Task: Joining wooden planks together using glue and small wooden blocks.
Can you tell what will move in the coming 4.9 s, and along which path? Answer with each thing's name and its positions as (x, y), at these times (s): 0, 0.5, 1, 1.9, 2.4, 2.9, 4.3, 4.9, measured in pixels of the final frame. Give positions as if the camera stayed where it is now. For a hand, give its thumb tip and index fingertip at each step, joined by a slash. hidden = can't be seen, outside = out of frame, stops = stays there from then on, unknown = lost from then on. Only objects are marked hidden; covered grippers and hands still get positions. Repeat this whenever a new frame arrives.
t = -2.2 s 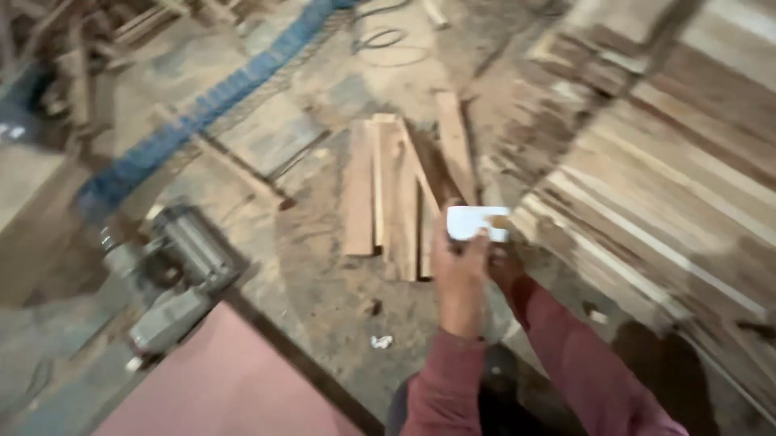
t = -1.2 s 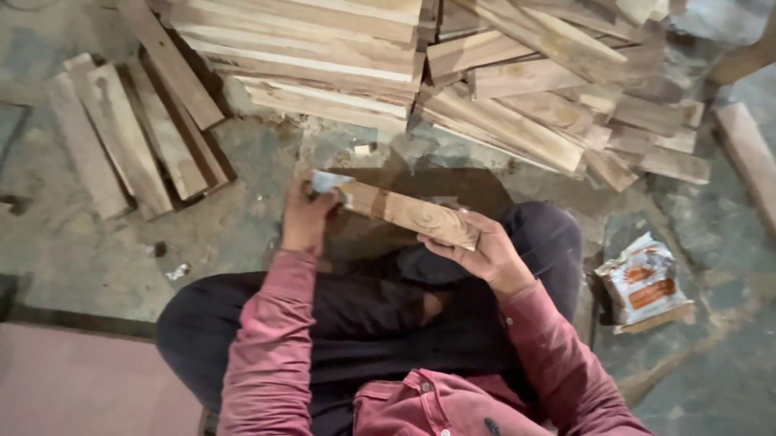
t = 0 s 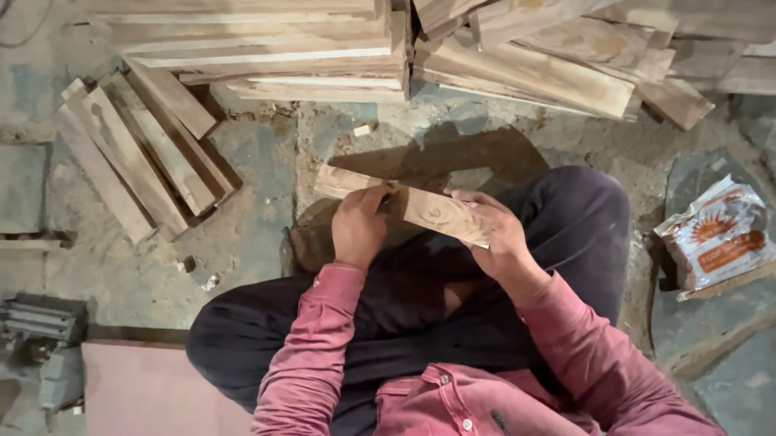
small white scraper with brown filler: (388, 196) (368, 186) (385, 198) (394, 193) (380, 194) (401, 213) (347, 200) (398, 200)
left hand: (379, 207)/(388, 188) (361, 182)/(354, 162) (381, 201)/(379, 183) (386, 212)/(389, 197) (371, 202)/(375, 191) (399, 211)/(397, 198) (352, 203)/(351, 193) (387, 220)/(395, 201)
right hand: (475, 206)/(452, 193) (468, 212)/(457, 187) (473, 207)/(459, 189) (478, 197)/(466, 192) (476, 198)/(468, 194) (474, 201)/(464, 193) (487, 226)/(469, 198) (495, 206)/(485, 183)

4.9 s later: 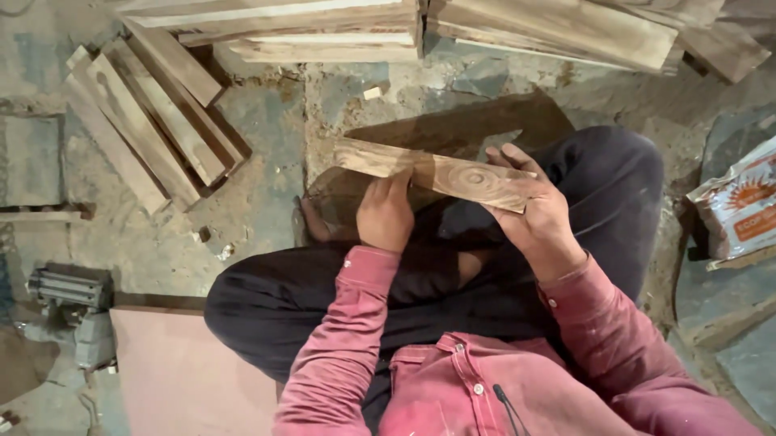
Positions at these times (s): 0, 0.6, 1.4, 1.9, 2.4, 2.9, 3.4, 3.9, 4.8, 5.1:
small white scraper with brown filler: (412, 167) (410, 169) (339, 162) (365, 165) (352, 153) (341, 148) (337, 128) (322, 126) (16, 245) outside
short wooden plank with swirled grain: (433, 173) (433, 178) (432, 184) (432, 183) (431, 181) (430, 181) (451, 174) outside hidden hidden
left hand: (400, 189)/(409, 168) (395, 174)/(397, 165) (337, 164)/(333, 153) (356, 168)/(359, 155) (348, 150)/(346, 144) (338, 147)/(338, 141) (340, 140)/(340, 136) (324, 135)/(323, 128) (17, 259)/(10, 245) outside
right hand: (517, 171)/(506, 147) (508, 182)/(499, 156) (497, 183)/(487, 167) (495, 183)/(492, 169) (491, 180)/(491, 167) (487, 182)/(486, 168) (536, 187)/(525, 174) outside (206, 103)/(218, 72) (165, 62)/(176, 12)

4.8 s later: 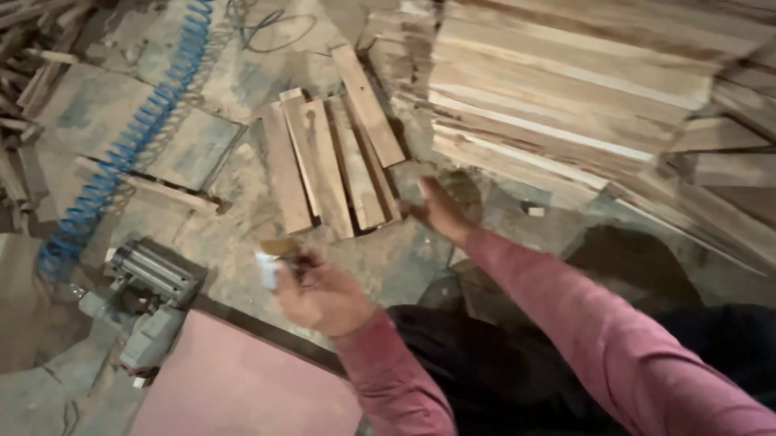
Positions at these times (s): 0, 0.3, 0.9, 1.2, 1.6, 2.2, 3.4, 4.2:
small white scraper with brown filler: (276, 259) (276, 232) (272, 237) (329, 242) (492, 283) (530, 303) (526, 301) (531, 310)
short pale wooden plank with knot holes: (367, 105) (367, 105) (408, 177) (496, 291) (543, 334) (518, 322) stops
left hand: (275, 271)/(268, 256) (274, 243)/(268, 231) (269, 247)/(267, 234) (326, 252)/(324, 238) (488, 284)/(490, 271) (525, 312)/(528, 299) (525, 323)/(528, 310) (527, 314)/(527, 302)
right hand: (402, 199)/(414, 180) (364, 155)/(389, 128) (458, 226)/(449, 203) (577, 350)/(582, 307) (640, 369)/(614, 343) (642, 361)/(613, 340) (641, 363)/(616, 343) (642, 363)/(619, 344)

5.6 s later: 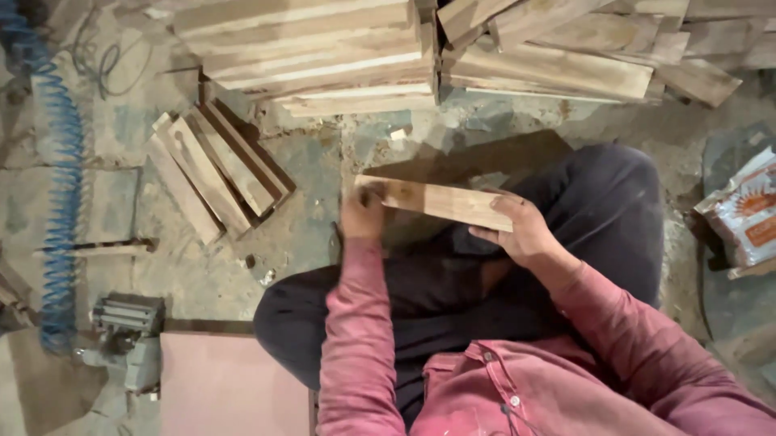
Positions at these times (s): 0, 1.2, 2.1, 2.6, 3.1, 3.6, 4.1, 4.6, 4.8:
small white scraper with brown filler: (373, 191) (393, 194) (367, 196) (392, 190) (386, 189) (394, 193) (395, 198) (428, 188) (402, 196)
short pale wooden plank with knot holes: (434, 202) (432, 206) (423, 201) (424, 191) stops
left hand: (379, 192)/(374, 186) (397, 192)/(396, 186) (368, 200)/(363, 189) (379, 193)/(382, 181) (380, 198)/(384, 186) (387, 188)/(391, 181) (391, 197)/(393, 190) (411, 213)/(428, 192) (399, 206)/(411, 193)
right hand: (496, 201)/(482, 191) (489, 204)/(476, 192) (488, 200)/(470, 186) (484, 196)/(482, 166) (486, 190)/(478, 167) (491, 192)/(482, 171) stops

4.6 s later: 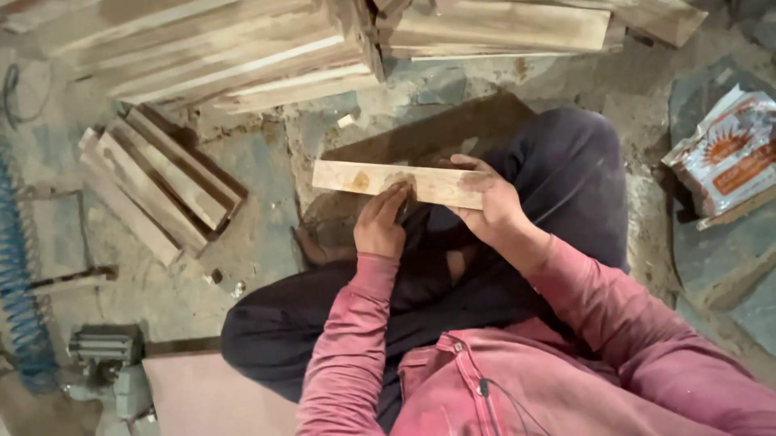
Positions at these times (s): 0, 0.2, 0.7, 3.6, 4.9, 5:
small white scraper with brown filler: (401, 187) (377, 197) (417, 199) hidden (217, 205) (216, 202)
short pale wooden plank with knot holes: (399, 184) (403, 186) (399, 190) hidden (362, 207) (355, 208)
left hand: (387, 214)/(402, 190) (375, 208)/(385, 193) (411, 201)/(413, 192) outside (213, 208)/(200, 200) (212, 202)/(200, 194)
right hand: (465, 183)/(454, 161) (466, 184)/(457, 162) (465, 187)/(455, 165) (602, 85)/(596, 82) (434, 216)/(399, 215) (443, 222)/(413, 224)

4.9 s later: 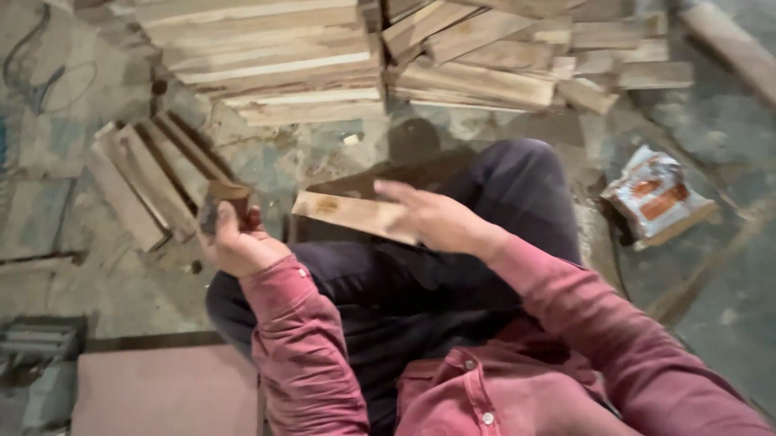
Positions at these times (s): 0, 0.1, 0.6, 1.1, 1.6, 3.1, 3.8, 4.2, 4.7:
small white scraper with brown filler: (226, 203) (222, 202) (226, 220) (259, 221) (274, 217) (262, 171) (339, 187) (401, 186) (401, 189)
short pale wooden plank with knot holes: (361, 216) (354, 217) (364, 193) (535, 172) outside hidden hidden hidden hidden
short light wooden plank with streaked grain: (173, 170) (173, 170) (173, 170) (173, 170) (173, 170) (319, 185) (414, 183) (425, 175) (430, 172)
left hand: (223, 206)/(210, 198) (219, 202)/(207, 194) (222, 224)/(220, 219) (256, 238)/(253, 230) (265, 217)/(263, 208) (271, 169)/(251, 163) (334, 183)/(332, 179) (391, 197)/(389, 187) (392, 200)/(397, 192)
right hand: (418, 234)/(388, 230) (424, 241)/(399, 240) (423, 228)/(422, 215) (565, 249)/(543, 241) outside (409, 191)/(397, 192) (473, 187)/(453, 183) (476, 181)/(460, 165) (480, 179)/(462, 165)

